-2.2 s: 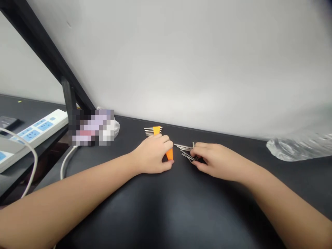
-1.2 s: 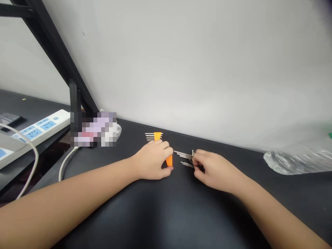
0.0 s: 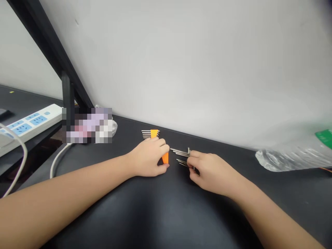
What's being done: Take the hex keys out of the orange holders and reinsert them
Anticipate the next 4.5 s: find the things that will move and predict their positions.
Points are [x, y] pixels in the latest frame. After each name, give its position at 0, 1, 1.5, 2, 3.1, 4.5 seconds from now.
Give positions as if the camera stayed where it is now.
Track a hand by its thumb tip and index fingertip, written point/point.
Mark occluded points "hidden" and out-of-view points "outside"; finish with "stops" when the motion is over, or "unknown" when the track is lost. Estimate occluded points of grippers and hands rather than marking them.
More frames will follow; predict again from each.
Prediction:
bunch of silver hex keys: [183, 158] [183, 159] [181, 154] [185, 155] [185, 155] [192, 161]
longest silver hex key: [180, 151] [180, 151] [180, 151] [180, 151] [180, 151] [190, 151]
right hand: [195, 169]/[194, 173] [192, 168]/[184, 158] [189, 159]/[183, 152] [191, 165]/[184, 152] [197, 163]/[198, 157] [199, 159]/[199, 160]

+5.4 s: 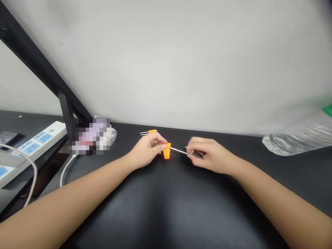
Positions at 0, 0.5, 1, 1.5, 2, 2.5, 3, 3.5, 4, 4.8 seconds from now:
orange hex key holder: [167, 151] [166, 154] [174, 168] [170, 166] [166, 159] [168, 158] [171, 166] [172, 167] [171, 162] [172, 162]
longest silver hex key: [180, 151] [181, 152] [178, 158] [177, 158] [171, 152] [172, 151] [175, 157] [177, 159] [175, 154] [175, 153]
long silver hex key: hidden hidden hidden hidden hidden [185, 160] [183, 165] [183, 164] [183, 159] [177, 158]
left hand: [169, 146]/[166, 145] [169, 149]/[166, 148] [177, 164]/[175, 159] [171, 177]/[172, 166] [170, 170]/[168, 156] [171, 168]/[170, 153] [174, 176]/[171, 163] [176, 179]/[175, 164] [176, 174]/[175, 158] [176, 172]/[173, 160]
right hand: [192, 157]/[192, 159] [192, 157]/[193, 158] [175, 159]/[179, 171] [177, 159]/[178, 171] [203, 156]/[201, 158] [195, 167]/[194, 168] [189, 168]/[184, 169] [189, 164]/[186, 166] [191, 163]/[191, 155] [205, 162]/[205, 162]

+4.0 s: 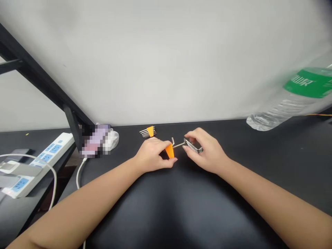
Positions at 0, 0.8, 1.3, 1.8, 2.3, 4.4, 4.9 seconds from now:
long silver hex key: [178, 145] [174, 146] [173, 144] [175, 148] [175, 151] [169, 151] [169, 151]
medium silver hex key: hidden hidden [187, 144] [180, 154] [178, 155] [169, 154] [169, 154]
right hand: [186, 148]/[185, 141] [199, 147]/[199, 147] [198, 151]/[198, 151] [192, 157]/[191, 160] [188, 156]/[186, 159] [195, 163]/[194, 164] [188, 159]/[188, 162]

